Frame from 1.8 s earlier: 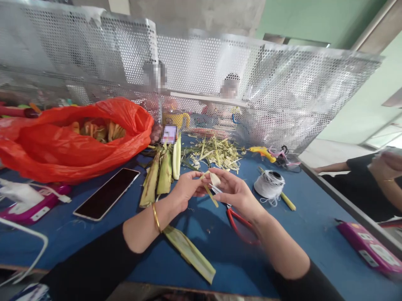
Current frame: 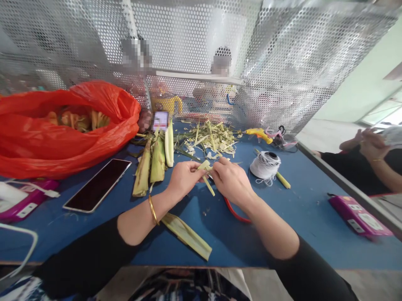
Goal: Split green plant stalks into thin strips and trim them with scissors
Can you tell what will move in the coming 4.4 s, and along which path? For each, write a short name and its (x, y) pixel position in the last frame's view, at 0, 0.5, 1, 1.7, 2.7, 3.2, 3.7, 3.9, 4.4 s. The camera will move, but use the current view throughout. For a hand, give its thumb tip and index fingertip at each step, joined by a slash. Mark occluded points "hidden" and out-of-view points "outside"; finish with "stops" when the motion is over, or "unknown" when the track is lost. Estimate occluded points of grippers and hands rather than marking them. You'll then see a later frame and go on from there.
woven pale green plant strips: (205, 168) (208, 171) (216, 186) (217, 190) (219, 185) (220, 181) (205, 163) stops
left hand: (207, 172)/(208, 172) (208, 175)/(212, 177) (215, 189)/(218, 193) (213, 190)/(214, 195) (225, 193)/(215, 196) (231, 187)/(221, 190) (217, 165)/(207, 172) (217, 167)/(207, 172) (212, 162)/(208, 168)
right hand: (212, 170)/(214, 178) (210, 169)/(212, 171) (211, 171)/(214, 175) (212, 181)/(218, 184) (220, 156)/(227, 162) (221, 148)/(225, 154) (198, 184)/(198, 187) (199, 182)/(199, 186) (196, 194)/(195, 200)

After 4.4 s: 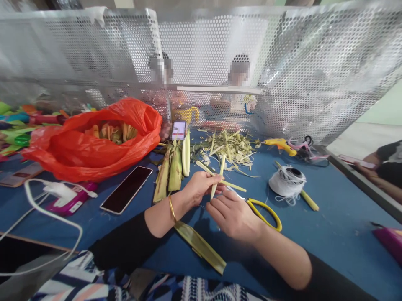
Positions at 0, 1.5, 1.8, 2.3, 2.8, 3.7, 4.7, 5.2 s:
woven pale green plant strips: (219, 179) (227, 189) (226, 190) (228, 200) (229, 200) (223, 183) (221, 176) (219, 175)
left hand: (227, 177)/(223, 182) (233, 192)/(224, 198) (234, 184)/(229, 198) (240, 199)/(234, 212) (237, 203)/(234, 217) (229, 179)/(225, 190) (228, 178)/(226, 178) (229, 178)/(221, 183)
right hand: (210, 210)/(209, 214) (230, 172)/(234, 181) (234, 169)/(235, 173) (223, 185)/(229, 193) (228, 179)/(236, 191) (238, 170)/(232, 171) (217, 192)/(219, 204) (225, 185)/(226, 195)

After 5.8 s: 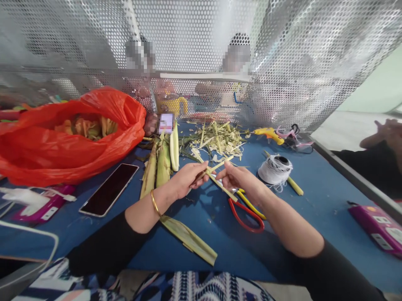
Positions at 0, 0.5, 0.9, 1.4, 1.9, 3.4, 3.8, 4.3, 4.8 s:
woven pale green plant strips: (209, 171) (215, 181) (218, 187) (219, 190) (209, 170) (214, 169) (212, 172) (219, 195) (212, 173)
left hand: (215, 163)/(211, 177) (224, 182)/(214, 191) (225, 187)/(220, 201) (224, 194)/(219, 206) (216, 170)/(211, 179) (219, 171)/(219, 172) (215, 173)/(214, 173) (226, 193)/(222, 206) (214, 176)/(217, 176)
right hand: (217, 163)/(217, 181) (219, 165)/(220, 174) (212, 176)/(215, 183) (215, 174)/(219, 184) (215, 177)/(219, 187) (215, 176)/(221, 185) (215, 185)/(212, 187) (219, 169)/(224, 177) (219, 176)/(219, 181)

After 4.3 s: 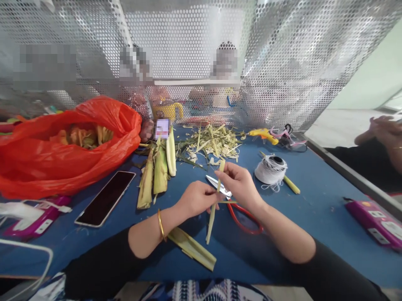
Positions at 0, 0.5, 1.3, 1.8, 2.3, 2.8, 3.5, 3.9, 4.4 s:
woven pale green plant strips: (217, 197) (209, 176) (206, 177) (203, 174) (203, 174) (211, 177) (208, 172) (210, 176) (214, 185)
left hand: (223, 196)/(220, 208) (211, 179)/(214, 179) (217, 182)/(213, 182) (210, 177)/(209, 176) (211, 178)/(211, 181) (217, 183)/(216, 184) (213, 178)/(210, 176) (213, 180)/(215, 179) (212, 186)/(216, 186)
right hand: (215, 172)/(220, 180) (215, 178)/(216, 184) (204, 190)/(202, 196) (210, 175)/(213, 182) (211, 181)/(205, 184) (216, 174)/(219, 183) (216, 167)/(214, 175) (213, 179)/(218, 183) (213, 178)/(215, 180)

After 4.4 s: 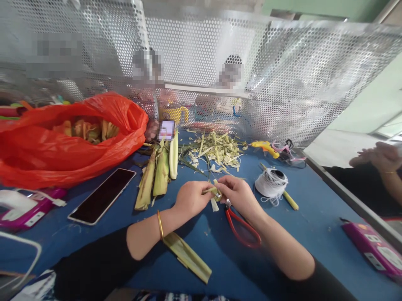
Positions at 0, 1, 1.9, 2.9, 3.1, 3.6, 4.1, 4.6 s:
woven pale green plant strips: (215, 192) (219, 203) (208, 181) (205, 177) (207, 180) (206, 179) (212, 191) (214, 203)
left hand: (213, 193)/(216, 194) (224, 212)/(214, 219) (220, 185)/(209, 193) (213, 177)/(209, 182) (208, 175)/(209, 181) (214, 181)/(208, 182) (222, 187)/(211, 196) (222, 198)/(211, 213)
right hand: (215, 186)/(216, 188) (218, 181)/(220, 190) (206, 199)/(203, 202) (207, 197)/(203, 189) (212, 184)/(215, 187) (213, 193)/(217, 205) (217, 178)/(220, 187) (211, 186)/(217, 196)

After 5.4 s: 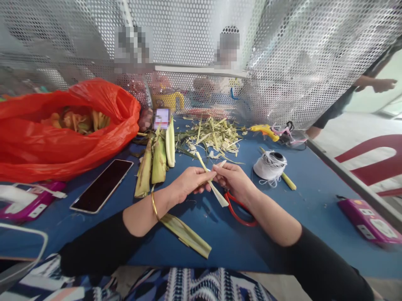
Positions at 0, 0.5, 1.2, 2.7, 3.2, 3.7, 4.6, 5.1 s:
woven pale green plant strips: (211, 176) (207, 161) (205, 162) (204, 160) (210, 173) (209, 171) (206, 164) (209, 160)
left hand: (222, 172)/(213, 183) (214, 163)/(214, 166) (213, 168)/(212, 166) (208, 163)/(208, 159) (217, 168)/(214, 178) (215, 169)/(214, 174) (212, 165)/(209, 163) (189, 148)/(199, 156)
right hand: (212, 164)/(215, 173) (231, 150)/(231, 153) (203, 178)/(212, 189) (212, 171)/(215, 181) (214, 161)/(217, 167) (217, 158)/(218, 168) (205, 175)/(208, 187) (222, 162)/(219, 169)

